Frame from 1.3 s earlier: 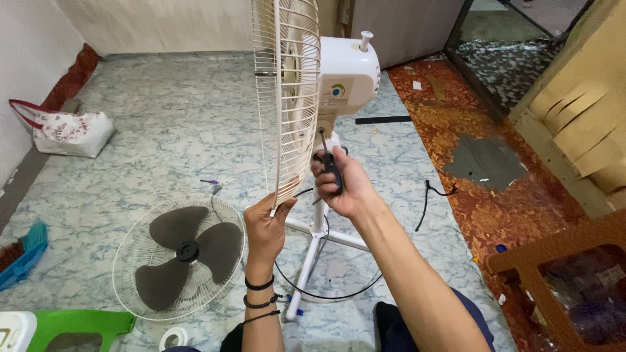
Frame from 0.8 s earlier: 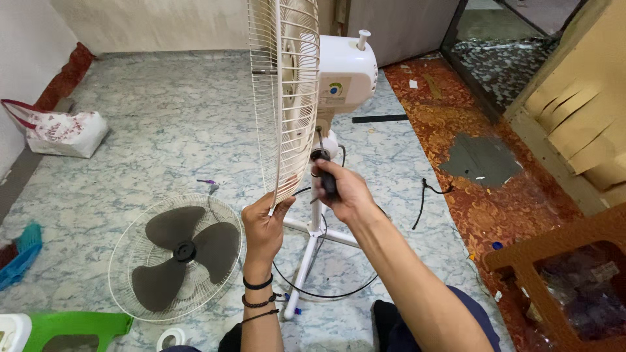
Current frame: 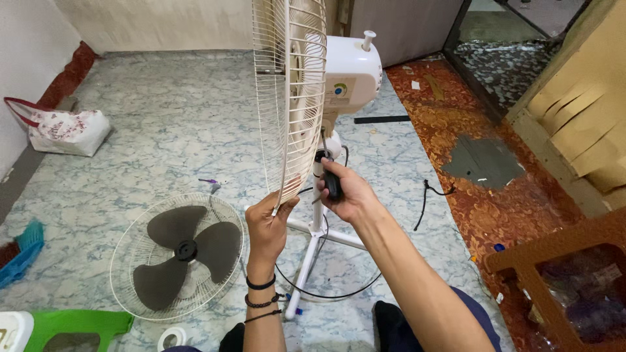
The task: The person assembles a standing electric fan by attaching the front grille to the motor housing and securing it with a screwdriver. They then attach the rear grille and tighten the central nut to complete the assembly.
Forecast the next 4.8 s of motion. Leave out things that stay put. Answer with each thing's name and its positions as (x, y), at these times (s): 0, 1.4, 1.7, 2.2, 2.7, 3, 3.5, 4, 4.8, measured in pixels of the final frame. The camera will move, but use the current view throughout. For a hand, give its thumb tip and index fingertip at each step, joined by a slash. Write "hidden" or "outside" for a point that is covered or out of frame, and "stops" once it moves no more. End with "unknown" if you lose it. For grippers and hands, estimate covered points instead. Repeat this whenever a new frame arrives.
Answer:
right hand: (324, 158)/(325, 166) (321, 160)/(319, 169) (332, 159)/(319, 167) (338, 149)/(321, 168) (324, 158)/(322, 168) (340, 155)/(321, 170) (327, 148)/(319, 165) (327, 160)/(327, 169) (335, 149)/(319, 167)

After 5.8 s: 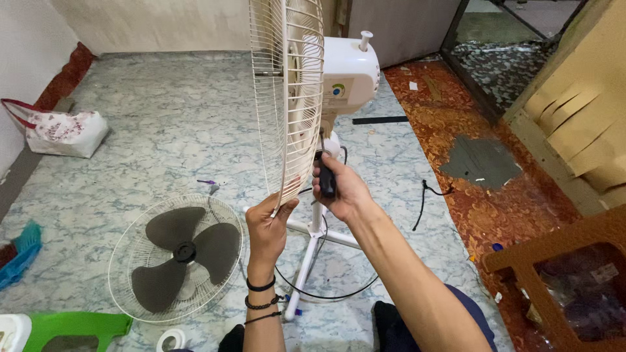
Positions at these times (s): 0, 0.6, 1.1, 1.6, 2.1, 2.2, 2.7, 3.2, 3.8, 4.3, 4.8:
left hand: (297, 200)/(293, 182) (299, 200)/(294, 182) (297, 201)/(292, 185) (297, 199)/(293, 183) (290, 196)/(286, 186) (292, 197)/(290, 191) (280, 198)/(281, 193) (278, 200)/(278, 190) (279, 202)/(279, 192) stops
right hand: (327, 156)/(319, 165) (327, 160)/(317, 167) (339, 149)/(321, 166) (321, 157)/(316, 165) (335, 161)/(320, 170) (329, 162)/(319, 168) (320, 166)/(322, 173) (327, 159)/(316, 162) (331, 150)/(314, 164) (318, 157)/(321, 165) (325, 155)/(317, 160)

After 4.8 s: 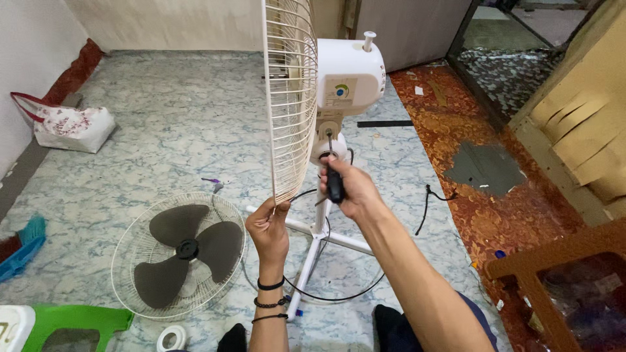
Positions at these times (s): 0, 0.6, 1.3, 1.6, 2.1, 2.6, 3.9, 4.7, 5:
black-handled screwdriver: (334, 174) (335, 168) (337, 170) (331, 165) (335, 177) (342, 171) (343, 167) (341, 163) (342, 170)
right hand: (332, 157)/(323, 162) (337, 153)/(325, 155) (341, 161)/(324, 154) (338, 152)/(322, 151) (327, 160)/(330, 165) (342, 160)/(328, 159) (333, 171)/(340, 173) (336, 162)/(333, 161) (342, 154)/(328, 157)

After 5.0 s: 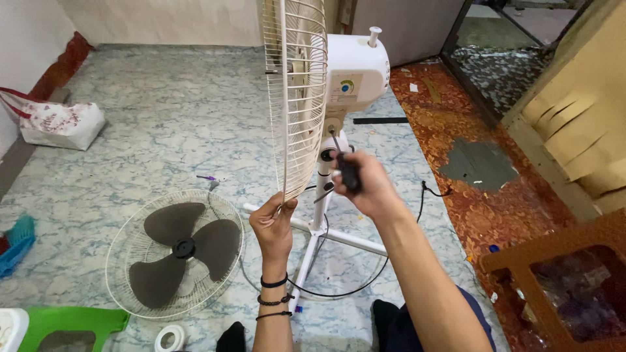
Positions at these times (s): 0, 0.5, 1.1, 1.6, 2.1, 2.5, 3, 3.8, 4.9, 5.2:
right hand: (345, 150)/(330, 153) (340, 151)/(332, 152) (362, 164)/(347, 164) (351, 176)/(325, 168) (333, 174)/(337, 181) (354, 174)/(330, 170) (335, 178)/(347, 172) (340, 175)/(351, 164) (344, 171)/(342, 169) (362, 163)/(342, 157)

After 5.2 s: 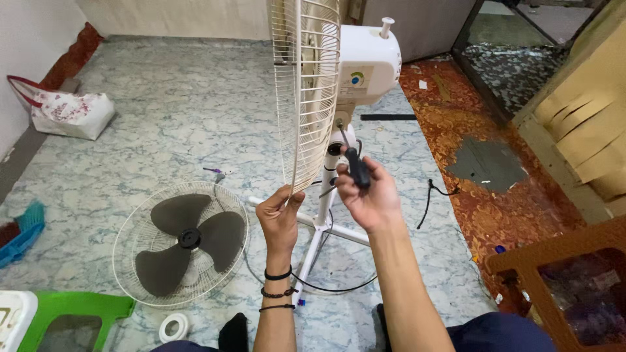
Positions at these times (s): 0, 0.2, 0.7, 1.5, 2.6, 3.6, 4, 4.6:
black-handled screwdriver: (354, 161) (356, 157) (347, 158) (346, 163) (342, 157) (352, 158) (345, 157) (347, 163)
right hand: (365, 157)/(345, 151) (366, 150)/(337, 148) (345, 162)/(341, 169) (345, 161)/(335, 160) (337, 158)/(341, 152) (350, 149)/(337, 144) (341, 161)/(341, 151) (346, 149)/(335, 143)

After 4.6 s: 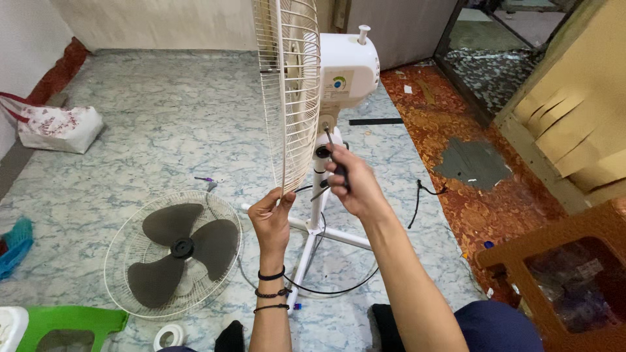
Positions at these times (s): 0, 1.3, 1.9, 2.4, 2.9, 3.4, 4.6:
black-handled screwdriver: (336, 163) (343, 162) (334, 148) (345, 160) (349, 162) (375, 140) (350, 130)
right hand: (335, 150)/(325, 145) (344, 145)/(334, 149) (339, 171)/(339, 145) (339, 165)/(337, 154) (345, 167)/(341, 160) (361, 133)/(363, 130) (335, 126)/(335, 123)

